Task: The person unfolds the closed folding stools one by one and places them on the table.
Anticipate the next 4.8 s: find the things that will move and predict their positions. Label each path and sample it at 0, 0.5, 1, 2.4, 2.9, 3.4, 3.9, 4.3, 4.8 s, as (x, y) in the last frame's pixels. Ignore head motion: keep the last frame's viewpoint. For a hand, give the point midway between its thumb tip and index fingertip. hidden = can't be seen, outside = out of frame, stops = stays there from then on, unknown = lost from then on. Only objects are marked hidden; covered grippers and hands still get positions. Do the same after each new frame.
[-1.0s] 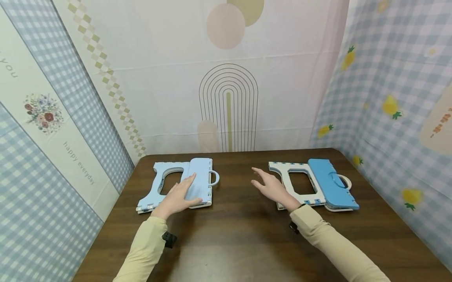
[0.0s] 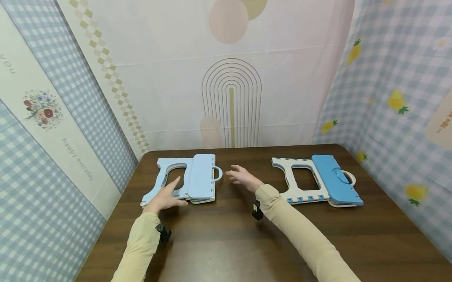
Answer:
light blue and white folding stool: (184, 179) (184, 179) (184, 180) (195, 177) (203, 171) (208, 166) (211, 164) (217, 162) (220, 161)
left hand: (185, 188) (184, 191) (182, 197) (193, 197) (200, 189) (204, 184) (210, 181) (220, 181) (223, 183)
right hand: (231, 170) (221, 173) (222, 175) (229, 166) (233, 153) (233, 141) (235, 133) (236, 127) (232, 125)

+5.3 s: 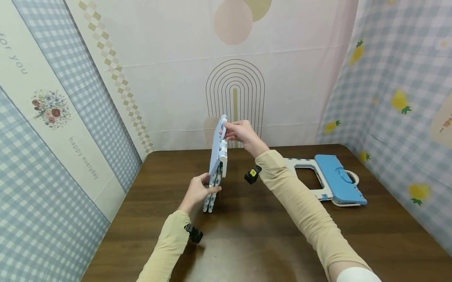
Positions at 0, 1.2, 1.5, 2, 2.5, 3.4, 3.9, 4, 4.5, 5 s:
light blue and white folding stool: (217, 161) (207, 162) stops
left hand: (220, 183) (212, 182) stops
right hand: (225, 126) (205, 125) (203, 125) (201, 125) (201, 125) (224, 135) (213, 185) (210, 186) (209, 185) (214, 184)

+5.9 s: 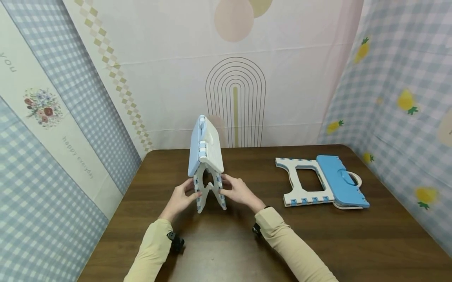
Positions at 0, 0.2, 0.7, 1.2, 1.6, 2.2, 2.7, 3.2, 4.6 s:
left hand: (203, 185) (201, 185) (195, 183) (194, 183) (195, 183) (195, 183) (180, 140) (196, 137) (200, 142)
right hand: (220, 183) (220, 183) (221, 184) (224, 183) (226, 183) (228, 183) (224, 135) (206, 133) (209, 139)

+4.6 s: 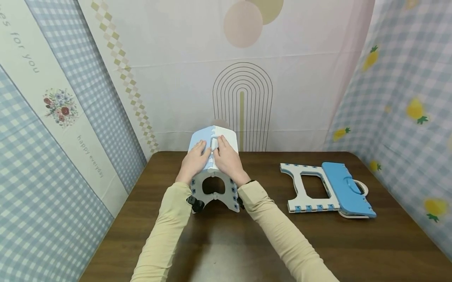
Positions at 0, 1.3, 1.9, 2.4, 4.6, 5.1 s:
left hand: (209, 144) (210, 147) (209, 148) (203, 142) (321, 205) (319, 207)

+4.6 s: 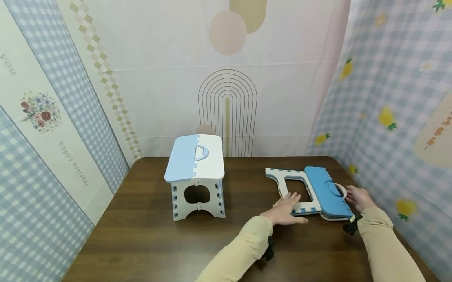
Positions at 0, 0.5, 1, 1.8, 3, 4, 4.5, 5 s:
bright blue and white folding stool: (313, 192) (312, 192) (313, 189) (312, 179) (302, 170) (289, 166) (284, 166) (282, 166)
left hand: (305, 206) (303, 209) (298, 208) (295, 207) (289, 198) (282, 194) stops

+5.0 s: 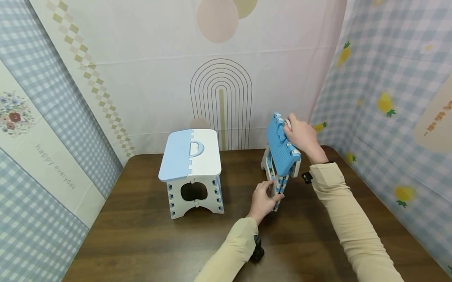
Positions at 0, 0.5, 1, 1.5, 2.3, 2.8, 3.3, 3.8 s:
right hand: (289, 124) (285, 124) (287, 125) (289, 125) (288, 124) (306, 136) (287, 177) (289, 176)

